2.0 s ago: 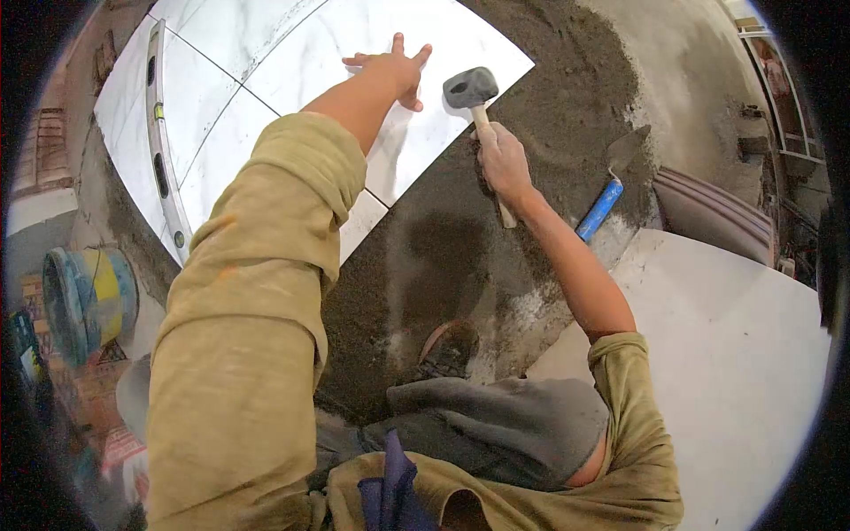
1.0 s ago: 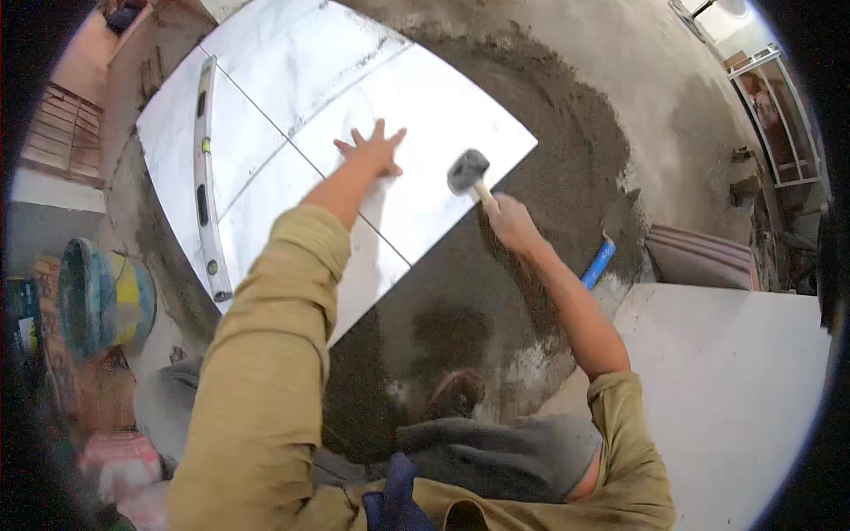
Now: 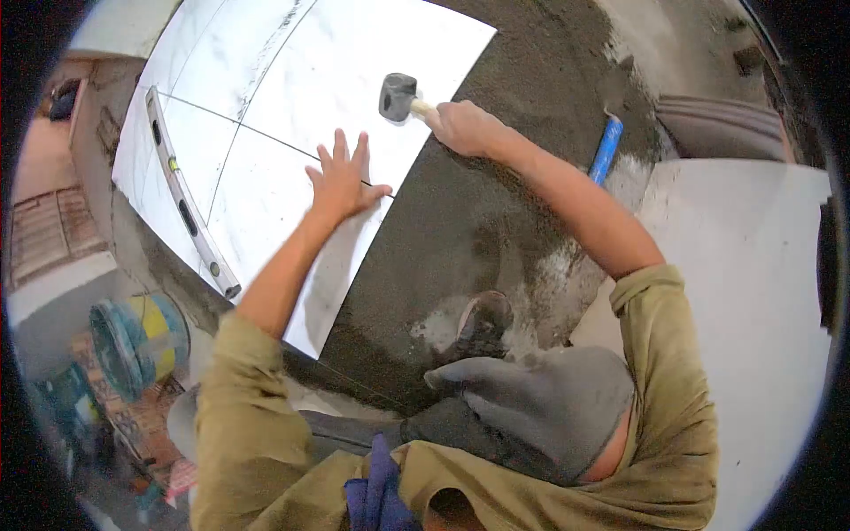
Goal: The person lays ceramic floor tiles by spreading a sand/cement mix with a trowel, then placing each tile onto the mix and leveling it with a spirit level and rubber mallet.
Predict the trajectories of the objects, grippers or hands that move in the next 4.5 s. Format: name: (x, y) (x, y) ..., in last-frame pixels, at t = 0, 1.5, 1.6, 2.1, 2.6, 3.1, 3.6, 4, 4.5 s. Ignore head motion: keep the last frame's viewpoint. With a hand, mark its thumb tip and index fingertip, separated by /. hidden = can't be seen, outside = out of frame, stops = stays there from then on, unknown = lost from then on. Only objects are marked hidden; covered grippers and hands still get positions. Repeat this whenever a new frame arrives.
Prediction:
rubber mallet with wooden handle: (418, 106) (413, 143) (414, 137) (412, 140) (435, 53) (424, 30) (408, 18) stops
left hand: (383, 188)/(361, 129) (362, 139)/(351, 69) (361, 140)/(351, 70) unknown
right hand: (430, 123)/(440, 121) (429, 161)/(433, 155) (427, 154)/(435, 155) (423, 150)/(434, 155) (442, 74)/(452, 83) (429, 44)/(442, 47) (410, 27)/(423, 33) stops

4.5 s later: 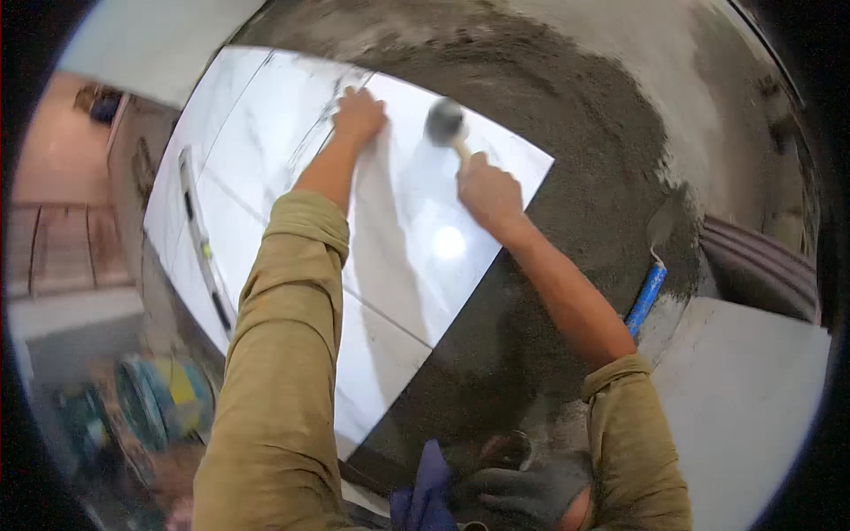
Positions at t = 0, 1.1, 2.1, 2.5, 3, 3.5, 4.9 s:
rubber mallet with wooden handle: (460, 145) (463, 307) (459, 284) (470, 259) (452, 189) (517, 184) (345, 176)
left hand: (381, 114)/(368, 97) (400, 310)/(362, 249) (397, 311)/(378, 244) unknown
right hand: (465, 167)/(480, 172) (481, 310)/(495, 318) (474, 295)/(486, 297) (482, 274)/(493, 274) (462, 200)/(478, 202) (522, 199)/(532, 204) (488, 270)/(460, 248)

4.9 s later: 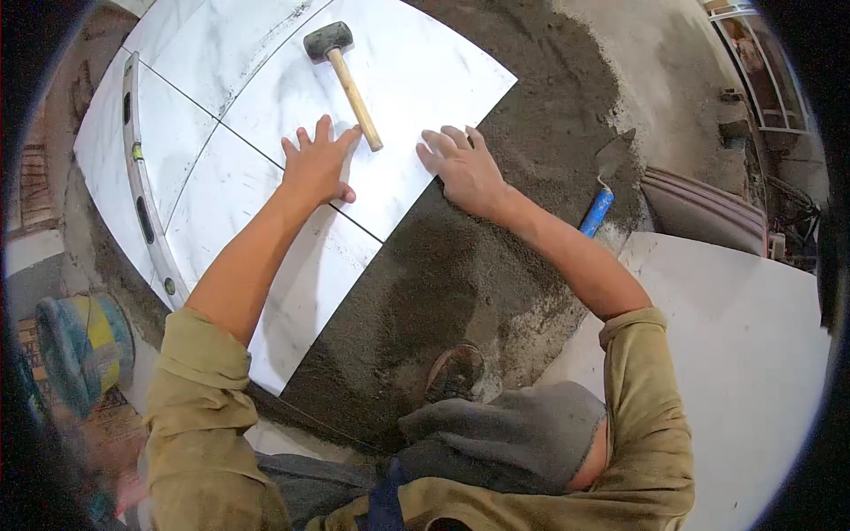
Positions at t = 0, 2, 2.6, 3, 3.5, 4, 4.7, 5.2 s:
silver spirit level: (137, 166) (267, 189) (499, 24) (269, 222) (327, 202) (348, 216) (355, 221) (355, 222)
right hand: (449, 160)/(423, 137) (392, 333)/(315, 226) outside (339, 332)/(290, 270) (374, 196)/(375, 166) (435, 165)/(413, 155) (451, 138)/(442, 130) (431, 151)/(423, 137)

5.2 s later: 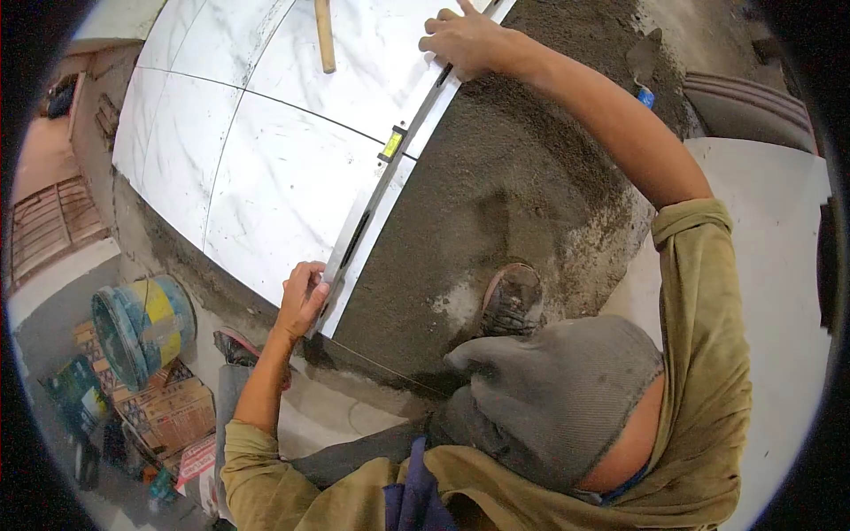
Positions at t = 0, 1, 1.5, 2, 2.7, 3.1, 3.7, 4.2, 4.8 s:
silver spirit level: (392, 153) (304, 45) (391, 136) (392, 145) stops
left hand: (327, 285)/(323, 270) (317, 258)/(256, 203) (339, 276)/(336, 238) (340, 279)/(338, 244) (350, 281)/(335, 233) (340, 265)/(337, 235) (333, 255)/(334, 231) (336, 254)/(338, 232) (341, 257)/(341, 234)
right hand: (445, 62)/(434, 52) (275, 97)/(306, 101) (365, 157)/(393, 169) (402, 243)/(413, 242) (440, 311)/(441, 297) (499, 326)/(490, 325) (440, 215)/(442, 215) (455, 64)/(430, 49) (449, 63)/(429, 51)

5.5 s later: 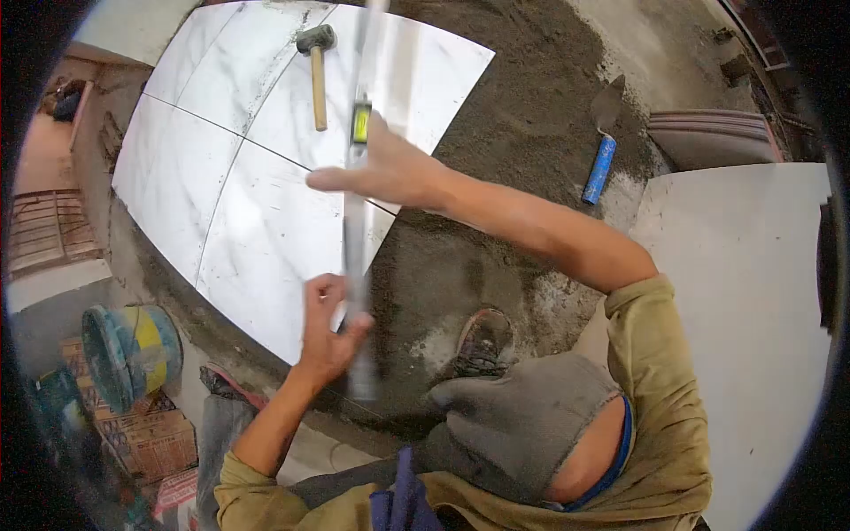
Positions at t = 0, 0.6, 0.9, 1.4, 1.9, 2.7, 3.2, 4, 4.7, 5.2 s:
rubber mallet with wooden handle: (317, 66) (317, 66) (317, 66) (317, 66) (317, 66) (317, 66) (317, 66) (317, 66) (314, 59) (200, 170)
silver spirit level: (361, 135) (342, 210) (363, 213) (369, 211) (370, 210) (370, 210) (307, 164) (176, 185) stops
left hand: (367, 319)/(362, 288) (306, 317)/(299, 298) (322, 313)/(312, 299) (325, 320)/(316, 295) (328, 326)/(315, 292) (330, 332)/(315, 290) (298, 303)/(290, 298) (213, 230)/(192, 233) (322, 97)/(303, 93) (221, 178)/(221, 183)
right hand: (324, 171)/(363, 132) (363, 181)/(351, 181) (384, 193)/(371, 189) (417, 152)/(396, 150) (418, 151)/(397, 151) (418, 154)/(394, 147) (365, 78)/(348, 61) (478, 119)/(466, 116) (444, 124)/(444, 130) (445, 123)/(443, 129)

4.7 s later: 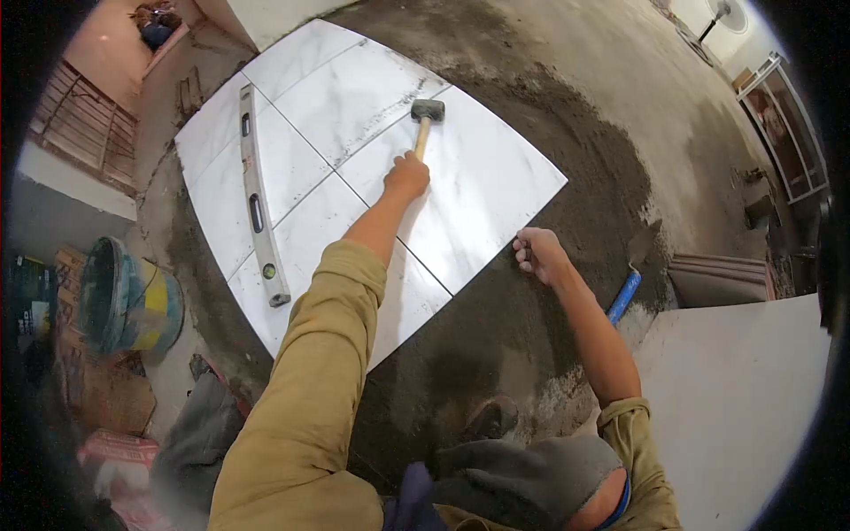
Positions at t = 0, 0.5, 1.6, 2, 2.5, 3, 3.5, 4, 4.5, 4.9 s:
rubber mallet with wooden handle: (424, 130) (279, 177) (283, 181) (283, 181) (283, 181) (265, 209) (257, 172) stops
left hand: (421, 168)/(404, 156) (296, 195)/(293, 200) (316, 314)/(305, 260) (263, 319)/(286, 273) (278, 204)/(276, 182) (274, 172)/(275, 159) (276, 208)/(285, 194) (280, 227)/(289, 214) (272, 227)/(285, 220) (260, 235)/(274, 232)
right hand: (520, 233)/(518, 238) (520, 232)/(516, 236) (524, 209)/(521, 216) (511, 244)/(512, 253) (475, 353)/(471, 368) (410, 432)/(420, 435) (251, 476)/(258, 473) (326, 432)/(334, 428) (355, 384)/(349, 387) (357, 384)/(354, 379)

